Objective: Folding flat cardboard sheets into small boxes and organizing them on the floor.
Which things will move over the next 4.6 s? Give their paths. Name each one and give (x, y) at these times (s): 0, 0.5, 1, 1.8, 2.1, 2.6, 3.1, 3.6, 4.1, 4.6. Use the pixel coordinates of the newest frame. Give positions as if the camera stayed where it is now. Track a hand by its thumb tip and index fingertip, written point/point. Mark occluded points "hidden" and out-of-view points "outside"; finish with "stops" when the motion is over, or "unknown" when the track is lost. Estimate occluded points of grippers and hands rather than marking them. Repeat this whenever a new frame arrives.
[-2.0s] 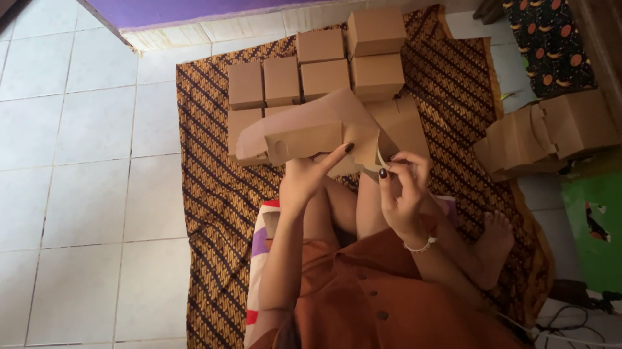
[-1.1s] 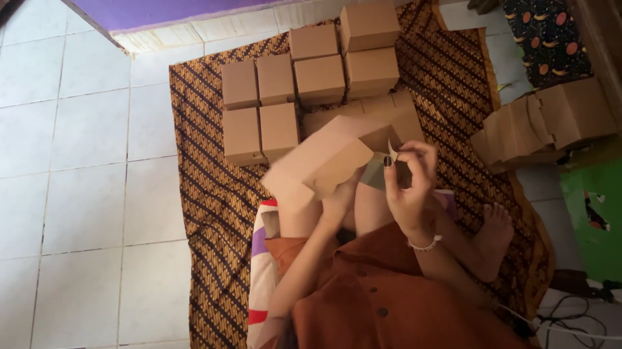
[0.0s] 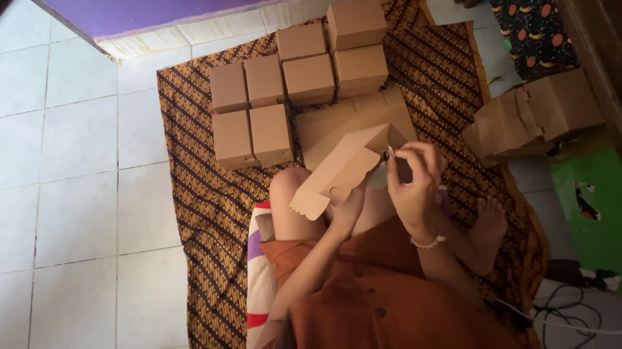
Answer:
brown cardboard box with scalloped lid: (352, 167) (352, 166) (355, 165) (352, 168) (347, 161) (352, 160) (348, 153) stops
left hand: (376, 172)/(349, 167) (377, 171)/(359, 166) (379, 171)/(365, 160) (372, 179)/(357, 165) (360, 181)/(357, 170) (367, 166)/(368, 159) (366, 170)/(346, 163) (371, 151)/(356, 143) (373, 153)/(356, 141) (368, 150)/(359, 149)
right hand: (387, 151)/(392, 158) (390, 153)/(392, 161) (391, 153)/(394, 165) (387, 153)/(389, 162) (388, 157)/(387, 162) (386, 148)/(387, 157) (385, 143)/(386, 146) (381, 141)/(382, 146) (384, 139)/(385, 146) (384, 140)/(387, 146)

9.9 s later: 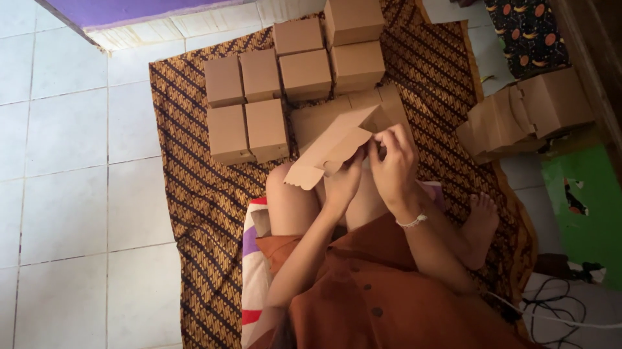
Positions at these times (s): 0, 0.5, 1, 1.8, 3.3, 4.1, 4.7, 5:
brown cardboard box with scalloped lid: (345, 145) (348, 148) (344, 146) (347, 140) (367, 163) (369, 156) (360, 157) (361, 159)
left hand: (369, 152)/(358, 145) (372, 154)/(364, 152) (369, 155)/(355, 145) (355, 140)/(352, 157) (354, 145)/(358, 149) (359, 156)/(362, 146) (377, 163)/(382, 154) (383, 165)/(387, 155)
right hand: (373, 138)/(376, 144) (376, 140)/(379, 146) (376, 142)/(376, 141) (380, 149)/(379, 141) (383, 147)/(382, 151) (403, 137)/(401, 135) (416, 146)/(409, 139) (413, 143)/(407, 146)

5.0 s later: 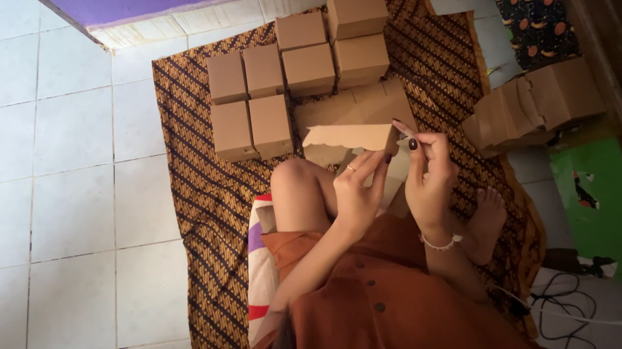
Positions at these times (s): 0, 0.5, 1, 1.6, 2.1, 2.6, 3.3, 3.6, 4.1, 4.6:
brown cardboard box with scalloped lid: (362, 155) (360, 157) (358, 159) (356, 159) (353, 156) (349, 148) (345, 142) (345, 135) (357, 153) (353, 181)
left hand: (384, 160)/(388, 150) (388, 158)/(387, 151) (392, 158)/(391, 152) (391, 159)/(389, 152) (384, 156)/(383, 148) (385, 165)/(383, 143) (359, 149)/(354, 142) (391, 182)/(404, 189) (400, 210)/(404, 190) (344, 161)/(357, 174)
right hand: (414, 138)/(408, 141) (405, 141)/(400, 145) (406, 140)/(401, 145) (403, 138)/(398, 146) (403, 143)/(404, 145) (386, 147)/(390, 142) (377, 168)/(389, 164) (396, 150)/(422, 105) (407, 140)/(432, 107) (386, 176)/(377, 140)

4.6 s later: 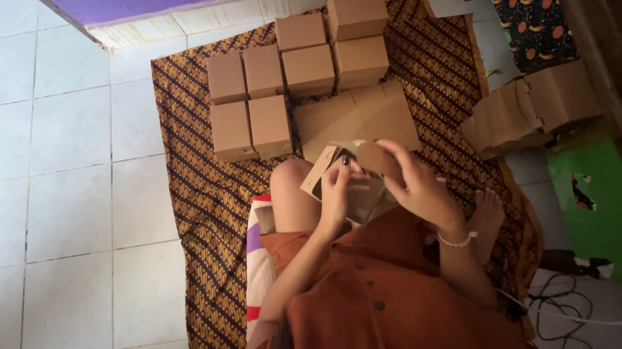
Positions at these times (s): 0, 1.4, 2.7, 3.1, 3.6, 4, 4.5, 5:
brown cardboard box with scalloped lid: (355, 179) (375, 184) (367, 166) (365, 163) (361, 155) (361, 153) (357, 161) (361, 145)
left hand: (347, 160)/(359, 173) (407, 175)/(414, 182) (397, 162)/(409, 168) (396, 163)/(406, 166) (396, 168)/(394, 166) (384, 156)/(379, 164) (390, 162)/(383, 177) (383, 157)/(379, 170)
right hand: (388, 175)/(379, 139) (422, 175)/(427, 176) (408, 162)/(425, 173) (415, 159)/(414, 166) (402, 153)/(413, 161) (393, 160)/(392, 161) (396, 157)/(400, 158) (388, 158)/(399, 166)

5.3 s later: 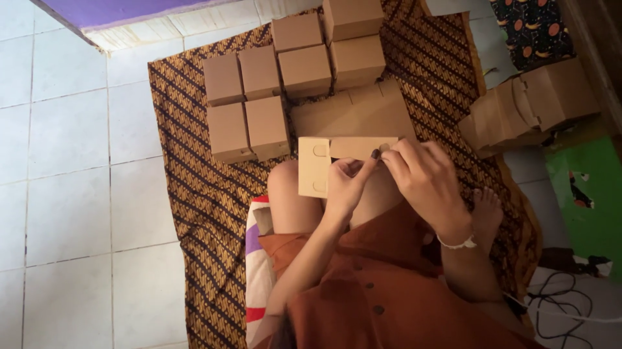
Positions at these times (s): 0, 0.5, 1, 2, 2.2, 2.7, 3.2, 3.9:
brown cardboard box with scalloped lid: (348, 159) (338, 144) (342, 141) (357, 142) (356, 140) (345, 133) (333, 134) (330, 143)
left hand: (380, 157)/(374, 171) (369, 154)/(362, 166) (366, 157)/(359, 159) (390, 157)/(380, 157) (389, 160)/(378, 152) (375, 157)/(365, 151) (355, 156)/(346, 147) (364, 146)/(359, 144)
right hand: (379, 154)/(392, 162) (378, 156)/(372, 150) (389, 157)/(392, 125) (400, 163)/(407, 117) (402, 164)/(408, 116) (392, 157)/(398, 113) (386, 143)/(383, 112) (384, 138)/(383, 106)

